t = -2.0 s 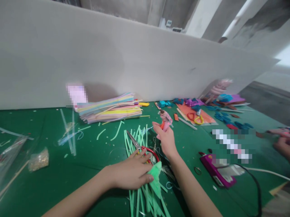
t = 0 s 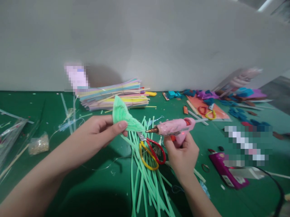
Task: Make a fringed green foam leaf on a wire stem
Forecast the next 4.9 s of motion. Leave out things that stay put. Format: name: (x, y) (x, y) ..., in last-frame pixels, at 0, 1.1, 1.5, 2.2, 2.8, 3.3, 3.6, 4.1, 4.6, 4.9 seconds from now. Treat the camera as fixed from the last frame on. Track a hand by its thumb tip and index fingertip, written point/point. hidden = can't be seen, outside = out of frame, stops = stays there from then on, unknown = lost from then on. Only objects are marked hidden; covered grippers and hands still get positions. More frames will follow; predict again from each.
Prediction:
green fuzzy leaf: (125, 118) (124, 117) (123, 116) (124, 117) (126, 119) (124, 117) (124, 117) (123, 116) (125, 116) (132, 121)
pink hot glue gun: (175, 128) (176, 128) (176, 128) (177, 129) (176, 129) (175, 128) (171, 124) (176, 121) (180, 122) (180, 122)
left hand: (127, 124)/(123, 137) (128, 123)/(124, 137) (126, 122)/(122, 136) (128, 124)/(124, 137) (130, 125)/(124, 139) (127, 123)/(122, 138) (126, 124)/(122, 139) (128, 121)/(113, 141) (129, 121)/(116, 142) (137, 133)/(129, 141)
right hand: (168, 136)/(175, 145) (168, 136)/(176, 145) (168, 136)/(177, 146) (168, 137)/(177, 147) (167, 138)/(175, 146) (166, 136)/(172, 143) (165, 132)/(171, 137) (174, 125)/(178, 127) (153, 164)/(161, 150) (168, 148)/(167, 141)

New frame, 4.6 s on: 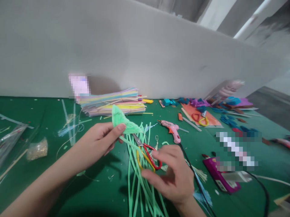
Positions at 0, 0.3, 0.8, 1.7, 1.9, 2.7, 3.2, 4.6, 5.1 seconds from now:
green fuzzy leaf: (123, 122) (132, 126) (133, 131) (137, 131) (136, 131) (136, 133) (139, 135) (139, 136) (135, 130)
left hand: (127, 126)/(115, 145) (134, 136)/(126, 144) (137, 143)/(133, 140) (137, 138)/(130, 147) (138, 138)/(132, 146) (137, 138)/(132, 145) (140, 140)/(136, 147) (141, 142)/(139, 147) (136, 136)/(129, 146)
right hand: (147, 165)/(154, 151) (160, 150)/(160, 144) (142, 156)/(141, 146) (153, 143)/(149, 140) (153, 143)/(149, 141) (150, 146)/(151, 139) (146, 147)/(148, 138) (147, 147)/(148, 151) (151, 147)/(147, 142)

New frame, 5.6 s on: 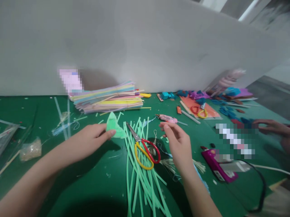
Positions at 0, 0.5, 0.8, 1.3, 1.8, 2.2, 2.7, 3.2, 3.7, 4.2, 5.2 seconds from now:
green fuzzy leaf: (114, 127) (111, 138) (110, 139) (108, 139) stops
single green pipe cleaner: hidden hidden hidden hidden (146, 125) (142, 146) (133, 144) (134, 143) (163, 170) (156, 164) hidden
left hand: (117, 130)/(106, 141) (109, 134)/(100, 142) (112, 132)/(105, 137) (115, 134)/(109, 139) (134, 137)/(135, 131) (141, 155)/(138, 171) (130, 147)/(128, 169) (132, 141)/(128, 158) (131, 154)/(126, 161) (133, 164)/(131, 172) (136, 186)/(135, 174)
right hand: (164, 126)/(159, 126) (145, 119)/(145, 121) (146, 122)/(149, 120) (145, 122)/(147, 122) (147, 121)/(147, 120) (146, 132)/(151, 138) (154, 127)/(148, 130) (167, 114)/(168, 124) (155, 124)/(155, 129) (143, 132)/(145, 135) (151, 156)/(151, 154)

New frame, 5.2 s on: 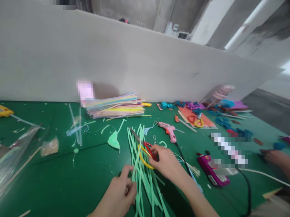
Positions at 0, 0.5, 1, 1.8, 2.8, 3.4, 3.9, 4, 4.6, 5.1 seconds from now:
large scissors with red and yellow handles: (144, 149) (167, 156) (166, 158) stops
bunch of green pipe cleaners: (142, 174) (142, 174) (142, 174) (133, 172) (131, 172) (127, 174) (130, 174) (130, 174) (131, 172) (119, 163)
light blue tassel: (147, 130) (147, 130) (147, 130) (147, 130) (162, 126) (162, 150) stops
left hand: (137, 181)/(136, 172) (136, 172)/(127, 155) (136, 168)/(134, 155) (138, 158)/(129, 148) (139, 167)/(138, 162) (134, 156)/(132, 167) (135, 160)/(135, 157) (135, 160)/(135, 157) (138, 158)/(137, 155) (138, 157)/(134, 151)
right hand: (150, 156)/(150, 155) (174, 166)/(174, 163) (162, 158)/(160, 156) (149, 150)/(147, 157) (161, 127)/(159, 129) (152, 165)/(154, 168) (142, 161)/(143, 166) (143, 159)/(144, 164) (133, 159)/(136, 155) (137, 153)/(131, 155)

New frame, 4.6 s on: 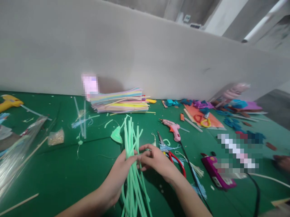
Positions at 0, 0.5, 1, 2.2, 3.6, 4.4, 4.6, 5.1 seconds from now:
green fuzzy leaf: (116, 135) (116, 135) (116, 135) (124, 126) (122, 115) (129, 133) (128, 127) (121, 114)
bunch of green pipe cleaners: (133, 168) (120, 159) (114, 113) (80, 112) stops
left hand: (140, 154)/(139, 151) (141, 153)/(136, 147) (101, 118)/(104, 114) (107, 123)/(106, 128) (114, 93)/(116, 108) (128, 111)/(119, 125) (126, 109)/(118, 123) (117, 98)/(114, 111)
right hand: (136, 155)/(139, 151) (140, 149)/(134, 151) (137, 104)/(136, 110) (130, 127)/(129, 129) (125, 130)/(123, 133) (153, 110)/(150, 114) (190, 102)/(184, 110) (120, 126)/(120, 119)

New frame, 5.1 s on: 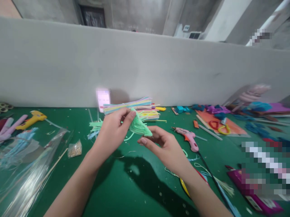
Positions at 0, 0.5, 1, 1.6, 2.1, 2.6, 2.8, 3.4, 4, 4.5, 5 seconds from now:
green fuzzy leaf: (138, 125) (139, 126) (139, 124) (140, 121) (140, 122) (135, 118) (133, 118) (135, 116) (135, 116) (136, 116) (139, 118)
large scissors with red and yellow handles: (187, 179) (187, 179) (187, 179) (187, 173) (206, 177) (189, 161) (183, 155) (175, 146) (176, 143) stops
left hand: (137, 112)/(133, 124) (151, 121)/(150, 126) (156, 125)/(152, 125) (155, 125)/(146, 118) (150, 128)/(146, 120) (148, 125)/(142, 116) (144, 122)/(139, 113) (147, 121)/(146, 110) (147, 120)/(146, 110) (148, 118)/(148, 109) (150, 121)/(150, 110)
right hand: (140, 139)/(139, 131) (151, 139)/(149, 128) (157, 134)/(159, 131) (190, 176)/(190, 169) (210, 198)/(188, 166) unknown

